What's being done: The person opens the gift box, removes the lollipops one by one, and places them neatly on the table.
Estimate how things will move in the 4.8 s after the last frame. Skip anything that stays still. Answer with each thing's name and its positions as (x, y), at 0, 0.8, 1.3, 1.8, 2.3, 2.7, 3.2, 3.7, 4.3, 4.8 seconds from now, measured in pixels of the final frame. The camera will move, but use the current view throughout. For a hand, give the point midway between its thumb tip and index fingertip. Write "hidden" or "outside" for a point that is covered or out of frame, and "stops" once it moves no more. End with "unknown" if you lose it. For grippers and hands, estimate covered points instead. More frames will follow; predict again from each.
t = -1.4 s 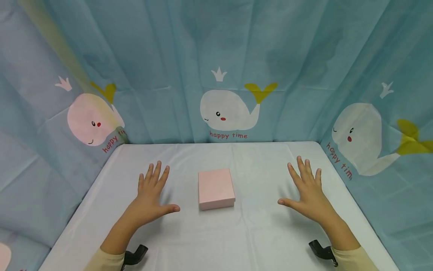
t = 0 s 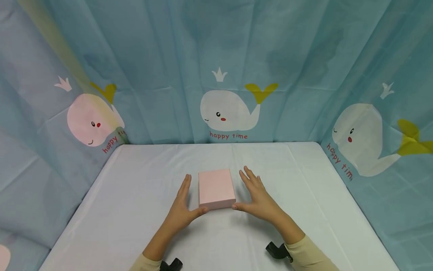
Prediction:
right hand: (232, 190) (228, 195) (225, 197) (226, 196) (226, 196) (226, 195) (226, 194) (226, 193) (227, 190) (230, 188)

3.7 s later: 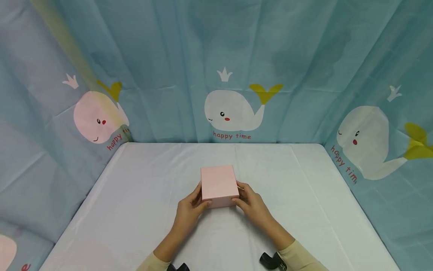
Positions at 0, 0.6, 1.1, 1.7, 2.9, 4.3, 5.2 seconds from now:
pink gift box lid: (219, 182) (219, 181) (220, 178) (217, 176) (215, 177) (183, 177) (161, 188)
left hand: (201, 194) (200, 192) (199, 193) (197, 192) (198, 193) (162, 190) (139, 200)
right hand: (229, 192) (230, 190) (233, 188) (231, 184) (231, 186) (195, 184) (168, 196)

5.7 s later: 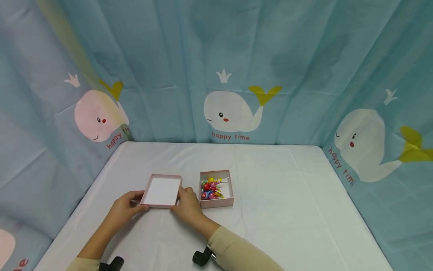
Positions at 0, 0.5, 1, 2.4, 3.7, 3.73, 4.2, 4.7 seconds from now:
red lollipop: (207, 186) (207, 186) (207, 186) (207, 186) (206, 187) (206, 187) (208, 177) (225, 166)
left hand: (140, 201) (141, 204) (141, 202) (196, 191) unknown
right hand: (168, 200) (169, 201) (166, 201) (201, 182) (199, 188) (199, 188) (201, 179) (220, 166)

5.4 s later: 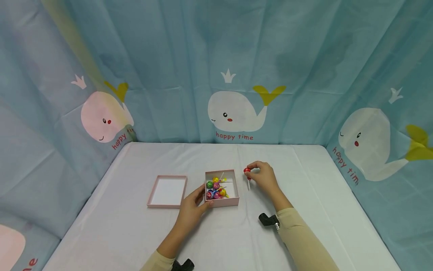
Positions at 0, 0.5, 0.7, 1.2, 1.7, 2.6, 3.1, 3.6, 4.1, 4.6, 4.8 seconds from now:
blue and red lollipop: (210, 195) (210, 195) (210, 195) (210, 195) (210, 195) (210, 195) (210, 195) (210, 195) (210, 191) (214, 182) (220, 179)
right hand: (243, 171) (242, 176) (242, 176) (243, 174) (235, 166) (206, 186) (205, 194) (204, 196) (205, 193) (210, 183) (216, 181)

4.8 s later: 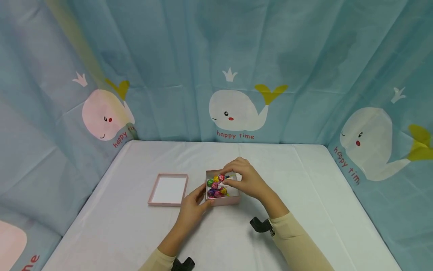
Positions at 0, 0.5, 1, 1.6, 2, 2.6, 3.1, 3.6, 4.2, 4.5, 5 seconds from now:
blue and red lollipop: (221, 178) (237, 175) (247, 170) (261, 165) (260, 172) (258, 176) stops
right hand: (217, 180) (232, 176) (243, 172) (256, 164) (257, 171) (255, 175) (256, 175) (259, 171) (247, 169) (235, 169) (212, 172)

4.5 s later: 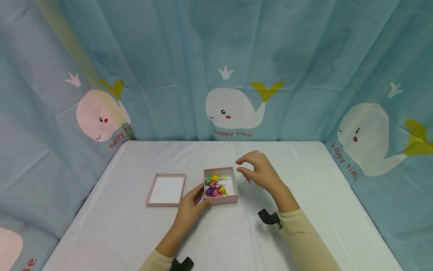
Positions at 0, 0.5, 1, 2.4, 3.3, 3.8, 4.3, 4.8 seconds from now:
pink lollipop: (213, 184) (213, 184) (213, 184) (213, 185) (217, 175) (230, 174) (241, 170) (256, 163)
right hand: (233, 168) (209, 171) (204, 179) (205, 186) (210, 177) (224, 175) (234, 171) (251, 164)

